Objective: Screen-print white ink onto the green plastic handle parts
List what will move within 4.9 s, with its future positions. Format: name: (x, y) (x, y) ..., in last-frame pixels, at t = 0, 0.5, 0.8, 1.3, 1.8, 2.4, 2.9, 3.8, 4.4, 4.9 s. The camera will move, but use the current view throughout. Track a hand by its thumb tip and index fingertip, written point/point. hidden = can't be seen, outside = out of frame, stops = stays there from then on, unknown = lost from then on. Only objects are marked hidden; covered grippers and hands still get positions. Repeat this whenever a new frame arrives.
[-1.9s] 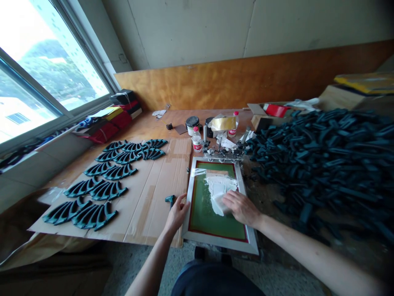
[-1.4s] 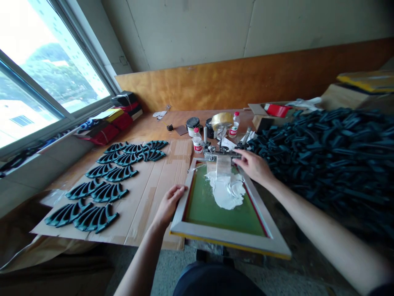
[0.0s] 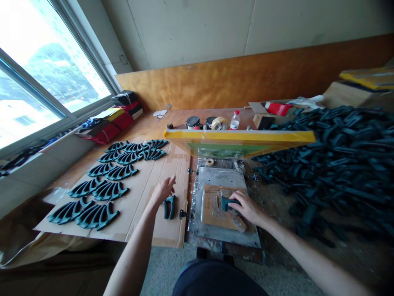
hinged green mesh printing screen: (231, 146) (223, 201) (218, 204) (219, 204) (220, 204) (222, 145) (222, 145) (221, 200) (218, 203) (219, 204)
small ink squeegee: (222, 164) (222, 164) (219, 178) (221, 201) (222, 165) (222, 165) (222, 165) (222, 165) (230, 199) (221, 177)
green plastic handle: (229, 203) hidden hidden hidden hidden (221, 194) (202, 199) (154, 211) stops
left hand: (175, 176)/(176, 182) (178, 185)/(186, 186) (190, 206)/(186, 196) (188, 205)/(187, 198) (181, 190)/(185, 187) (204, 188)/(211, 193) unknown

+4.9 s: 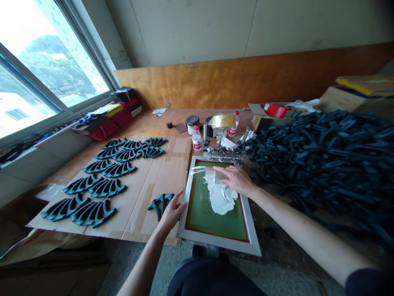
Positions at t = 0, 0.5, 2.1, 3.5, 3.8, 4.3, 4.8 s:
hinged green mesh printing screen: (217, 203) (231, 143) (222, 196) (219, 200) (231, 143) stops
small ink squeegee: (220, 175) hidden (223, 159) stops
green plastic handle: hidden (226, 198) (150, 214) stops
green plastic handle: hidden hidden hidden hidden (225, 199) (187, 211) hidden
left hand: (187, 200)/(184, 193) (173, 142)/(184, 145) (177, 180)/(185, 182) (179, 185)/(185, 185) (172, 143)/(186, 146) (190, 208)/(194, 213) unknown
right hand: (222, 180)/(216, 170) (230, 194)/(236, 194) (250, 181)/(246, 176) (234, 161)/(233, 151) (235, 191)/(240, 193) (228, 210)/(223, 210) (291, 210)/(288, 207)

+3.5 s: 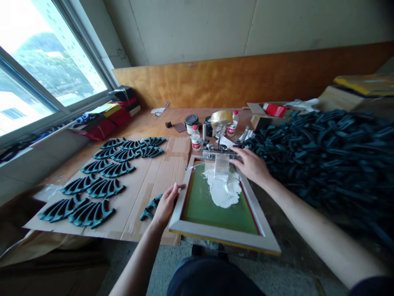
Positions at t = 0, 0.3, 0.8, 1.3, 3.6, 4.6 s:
hinged green mesh printing screen: (219, 200) (230, 142) (229, 143) (229, 143) (223, 190) (215, 202)
small ink squeegee: (222, 164) (222, 164) (222, 164) (222, 164) (222, 164) (225, 208)
green plastic handle: hidden (224, 198) (186, 211) hidden hidden hidden
left hand: (178, 185)/(185, 185) (171, 142)/(185, 145) (189, 208)/(193, 212) unknown
right hand: (234, 161)/(232, 150) (234, 191)/(239, 193) (228, 210)/(222, 210) (289, 209)/(287, 206) unknown

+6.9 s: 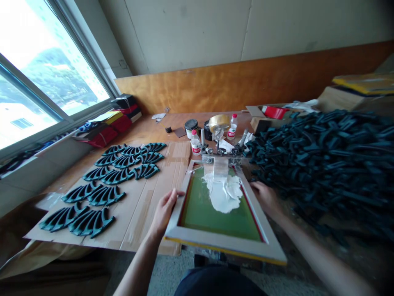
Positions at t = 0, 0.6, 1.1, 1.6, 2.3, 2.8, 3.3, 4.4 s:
hinged green mesh printing screen: (219, 206) (216, 207) (217, 208) (225, 164) (223, 148) (223, 148) (218, 209) (217, 208)
small ink squeegee: (220, 168) (223, 210) (221, 204) (219, 149) (219, 149) (219, 149) (219, 149) (216, 195)
green plastic handle: hidden hidden hidden (227, 205) (194, 209) (160, 213) stops
left hand: (176, 190)/(183, 189) (186, 207)/(185, 200) (187, 206)/(185, 200) (169, 156)/(180, 158) unknown

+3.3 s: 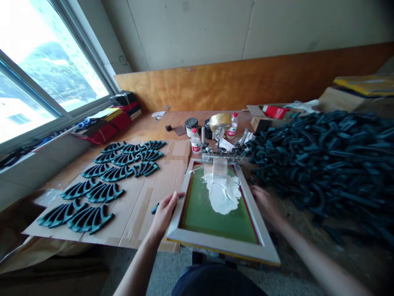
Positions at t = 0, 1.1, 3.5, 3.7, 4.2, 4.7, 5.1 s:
hinged green mesh printing screen: (218, 207) (216, 207) (218, 209) (216, 207) (216, 206) (216, 208) (227, 155)
small ink squeegee: (220, 169) (217, 193) (221, 175) (221, 175) (229, 210) (221, 180) (221, 141)
left hand: (179, 192)/(184, 191) (186, 204)/(184, 197) (179, 198)/(183, 196) (185, 207)/(182, 198) (186, 208)/(185, 202) (185, 205)/(183, 197) (170, 148)/(181, 150)
right hand: (249, 187)/(241, 186) (221, 199)/(216, 192) (250, 191)/(245, 192) (235, 181)/(234, 170) (231, 209)/(230, 214) (220, 188)/(216, 178) (238, 186)/(244, 191)

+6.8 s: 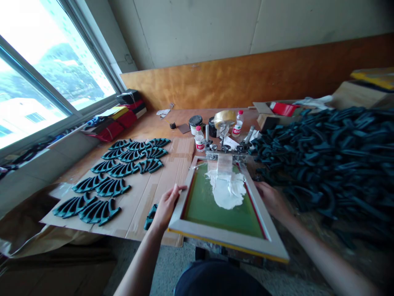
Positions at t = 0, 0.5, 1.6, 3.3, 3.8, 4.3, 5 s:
hinged green mesh printing screen: (222, 202) (219, 204) (231, 144) (234, 145) (234, 145) (234, 145) (225, 200)
small ink squeegee: (225, 164) (225, 204) hidden hidden hidden (233, 138) (233, 138)
green plastic handle: (171, 201) (171, 201) (171, 201) (171, 202) (149, 178) (145, 177) (135, 181)
green plastic handle: hidden hidden (229, 201) (147, 232) hidden hidden hidden
left hand: (180, 186)/(186, 187) (188, 202)/(187, 197) (174, 144)/(186, 148) (173, 211)/(164, 211) (149, 197)/(150, 186) (148, 188)/(148, 180) (180, 180)/(187, 183)
right hand: (252, 188)/(246, 182) (233, 203)/(229, 207) (237, 197)/(243, 199) unknown

